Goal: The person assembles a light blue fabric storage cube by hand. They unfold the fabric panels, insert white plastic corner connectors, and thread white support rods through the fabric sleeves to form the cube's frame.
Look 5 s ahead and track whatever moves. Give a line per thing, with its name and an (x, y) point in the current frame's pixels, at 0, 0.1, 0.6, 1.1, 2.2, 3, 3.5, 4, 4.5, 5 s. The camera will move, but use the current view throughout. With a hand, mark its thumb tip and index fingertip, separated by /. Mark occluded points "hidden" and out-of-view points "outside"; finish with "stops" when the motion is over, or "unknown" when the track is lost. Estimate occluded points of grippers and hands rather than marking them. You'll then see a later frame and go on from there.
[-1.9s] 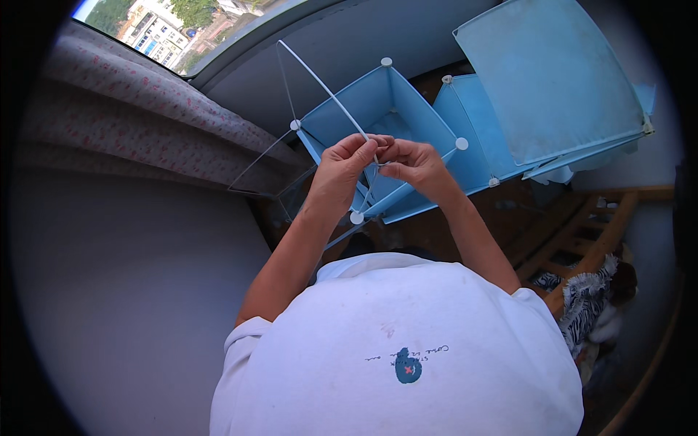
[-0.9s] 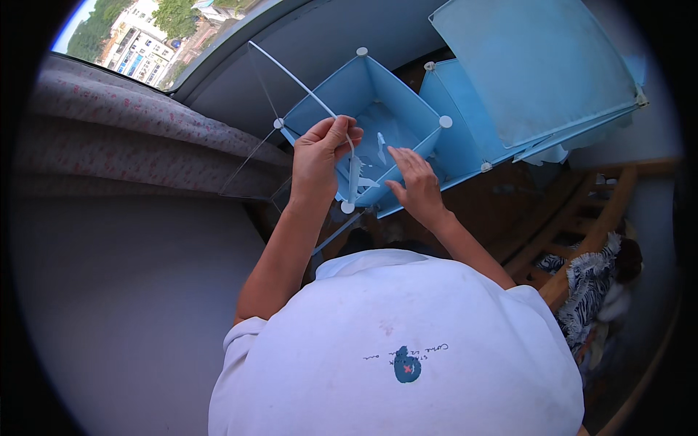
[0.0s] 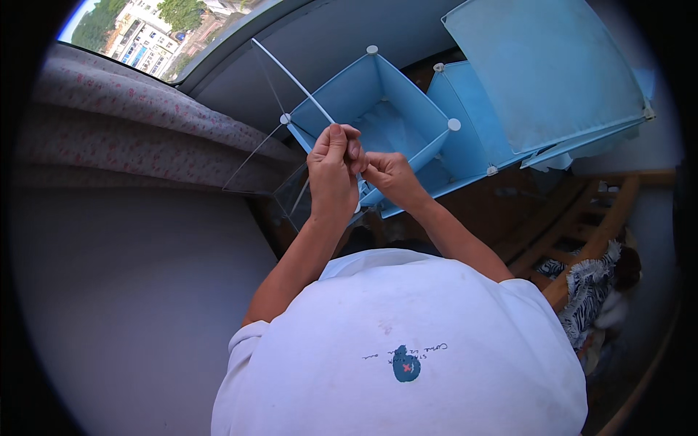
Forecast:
bent white wire frame: (310, 118) (309, 117) (296, 120) (287, 136) (272, 126) (299, 123) (296, 121) (303, 118) (302, 119) (294, 119)
left hand: (334, 124)/(357, 134) (331, 127)/(353, 136) (326, 132)/(349, 142) (345, 139)/(367, 150) (297, 146)/(322, 148) (346, 154)/(355, 144) (353, 157)/(362, 153) (361, 152)/(368, 151) (359, 159)/(367, 162) (357, 162)/(365, 161)
right hand: (357, 163)/(353, 172) (355, 165)/(351, 174) (354, 165)/(349, 174) (362, 165)/(363, 176) (347, 180)/(348, 181) (355, 185)/(362, 186) (360, 187)/(369, 194) (366, 188)/(372, 192) (361, 175)/(359, 178) (364, 156)/(365, 143)

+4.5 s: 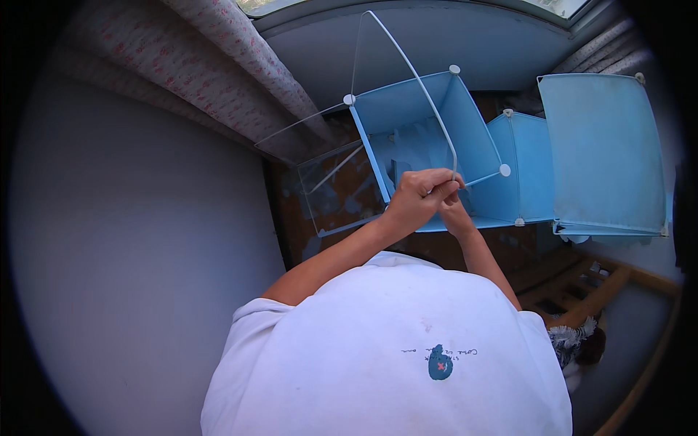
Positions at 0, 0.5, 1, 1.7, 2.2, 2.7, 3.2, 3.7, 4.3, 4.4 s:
bent white wire frame: (399, 114) (406, 114) (409, 117) (411, 118) (415, 117) (420, 118) (428, 118) (430, 113) (412, 101) (412, 103)
left hand: (455, 183)/(459, 188) (452, 185)/(457, 186) (451, 172)/(459, 169) (454, 172)/(462, 167) (458, 168)/(463, 165) (463, 166)/(468, 166) (472, 169)/(476, 170) (461, 135)/(464, 140) (463, 142)/(468, 147) (464, 142)/(468, 148)
right hand: (428, 190)/(423, 192) (431, 172)/(433, 159) (420, 189)/(424, 177) (425, 185)/(436, 170) (437, 187)/(444, 180) (441, 184)/(447, 185) (446, 192)/(453, 197) (446, 195)/(457, 198) (442, 172)/(448, 177) (443, 171)/(448, 176)

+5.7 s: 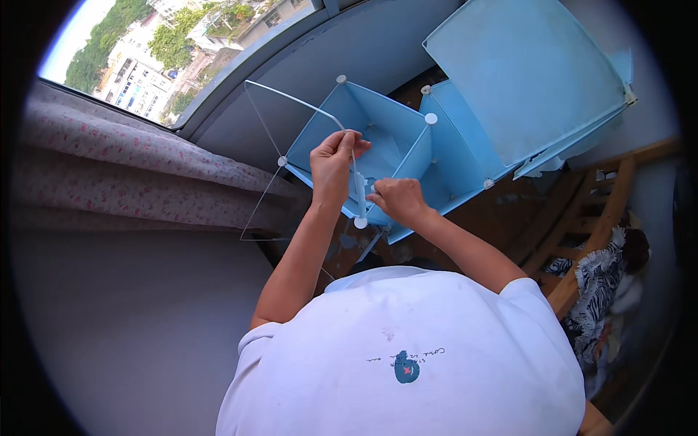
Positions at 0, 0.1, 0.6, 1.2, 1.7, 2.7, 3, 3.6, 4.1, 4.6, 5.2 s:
bent white wire frame: (308, 144) (308, 142) (309, 143) (315, 139) (309, 136) (307, 141) (314, 139) (325, 140) (321, 138) (320, 136) (310, 137)
left hand: (352, 133)/(361, 135) (352, 132)/(362, 134) (362, 146)/(374, 151) (374, 143)/(384, 151) (367, 128)/(378, 136) (354, 135)/(367, 141) (365, 132)/(376, 139) (382, 130)/(392, 137) (379, 127)/(389, 135) (369, 116)/(381, 123) (346, 116)/(359, 121)
right hand: (371, 200)/(382, 192) (366, 192)/(376, 183) (364, 183)/(371, 181) (371, 182)/(375, 181) (365, 215)/(375, 216) (358, 190)/(367, 188) (362, 193)/(370, 193) (372, 192)/(377, 193) (370, 192)/(377, 193) (365, 213)/(371, 215) (372, 203)/(381, 196)

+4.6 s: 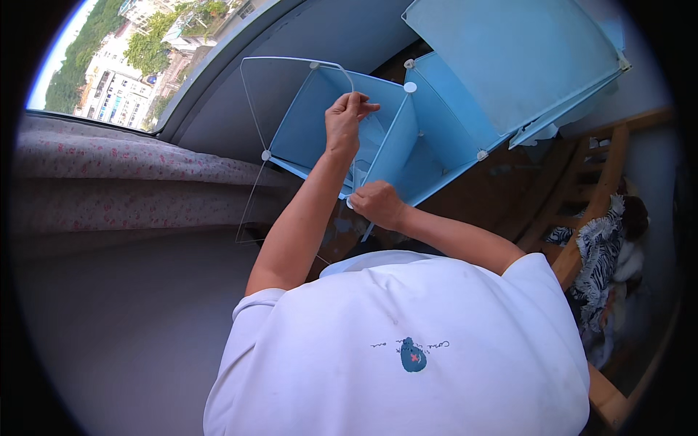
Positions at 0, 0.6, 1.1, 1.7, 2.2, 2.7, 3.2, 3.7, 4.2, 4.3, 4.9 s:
light blue storage cube: (345, 133) (345, 133) (345, 133) (345, 133) (345, 133) (345, 133) (338, 132) (336, 155) (347, 155) (348, 155) (356, 154)
bent white wire frame: (305, 120) (295, 121) (296, 119) (306, 122) (276, 117) (266, 125) (247, 143) (200, 163) (202, 149) (202, 149) (218, 141)
wire frame with blue fabric strips: (339, 216) (339, 216) (339, 216) (339, 216) (339, 216) (339, 216) (339, 216) (308, 258) (304, 248) (306, 248) (305, 241)
left hand: (356, 95)/(369, 101) (332, 96)/(346, 101) (341, 120)/(357, 129) (357, 127)/(366, 143) (311, 112)/(326, 126) (300, 123)/(319, 133) (243, 139)/(270, 141) (187, 174)/(209, 161) (263, 195)/(267, 189) (266, 194)/(270, 190) (282, 188)/(287, 196)
right hand: (360, 196)/(366, 198) (365, 185)/(374, 178) (347, 175)/(356, 177) (352, 185)/(362, 187) (359, 190)/(368, 192) (369, 187)/(379, 186) (365, 170)/(361, 143) (343, 169)/(350, 160) (323, 171)/(332, 164) (324, 172)/(333, 165) (341, 181)/(348, 170)

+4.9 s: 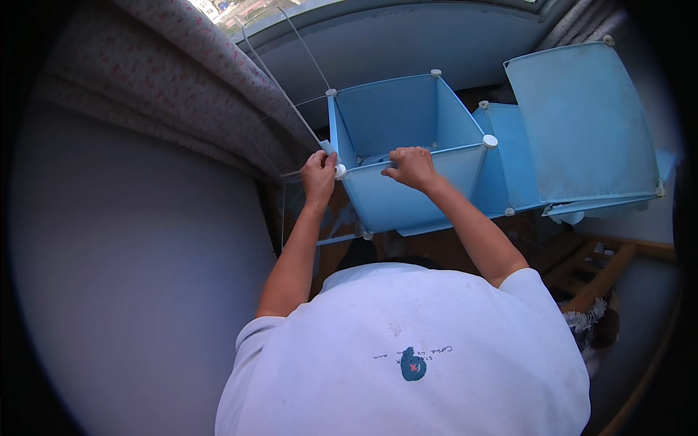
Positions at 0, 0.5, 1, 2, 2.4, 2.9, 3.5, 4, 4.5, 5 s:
bent white wire frame: (294, 78) (321, 79) (374, 92) (380, 94) (376, 84) (382, 87) (377, 89) (364, 81) (372, 84) (358, 82)
left hand: (332, 151)/(331, 160) (350, 155)/(351, 159) (382, 144)/(384, 144) (408, 118)/(411, 121) (414, 99)/(422, 109) (420, 104)/(427, 113) (419, 106)/(421, 116) (408, 77)/(410, 91) (419, 90)/(421, 100) (382, 87)/(390, 98)
right hand: (387, 171)/(398, 165) (398, 183)/(408, 176) (399, 193)/(407, 188) (393, 145)/(397, 145) (389, 134)/(397, 138) (397, 135)/(401, 139) (404, 123)/(409, 125) (392, 177)/(400, 176) (371, 160)/(372, 158) (372, 193)/(372, 177)

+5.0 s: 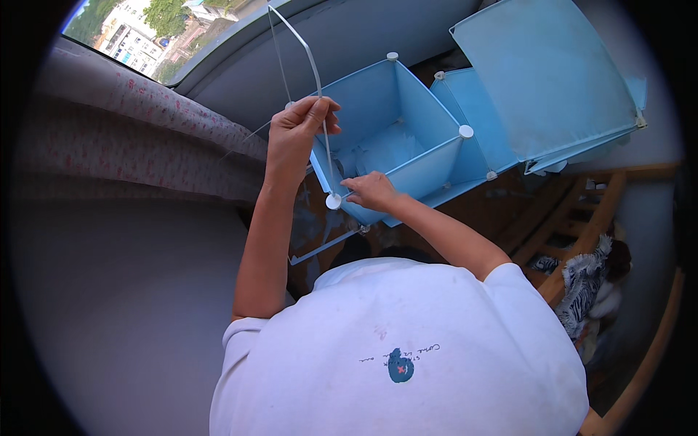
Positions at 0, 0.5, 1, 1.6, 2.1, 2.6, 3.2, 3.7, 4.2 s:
light blue storage cube: (384, 140) (389, 142) (390, 138) (377, 139) (350, 150) (342, 188) (339, 195) stops
bent white wire frame: (304, 93) (247, 137) (283, 79) (299, 41) (322, 34) (352, 86) (360, 133) stops
wire frame with blue fabric strips: (316, 223) (299, 216) (302, 226) (281, 231) (265, 248) (280, 230) (299, 196) (311, 226) (330, 252)
left hand: (323, 101)/(336, 108) (224, 187)/(225, 174) (278, 257)/(258, 263) (240, 292)/(249, 283) (243, 318)/(264, 296) (289, 244)/(307, 231) (263, 243)/(283, 234) (273, 253)/(302, 246) (271, 255)/(280, 244)
right hand: (349, 197)/(345, 182) (355, 163)/(364, 159) (357, 114)/(364, 114) (382, 81)/(380, 84) (398, 78)/(391, 81) (390, 140)/(387, 137) (383, 154)/(381, 153) (358, 183)/(364, 184) (373, 233)/(366, 244)

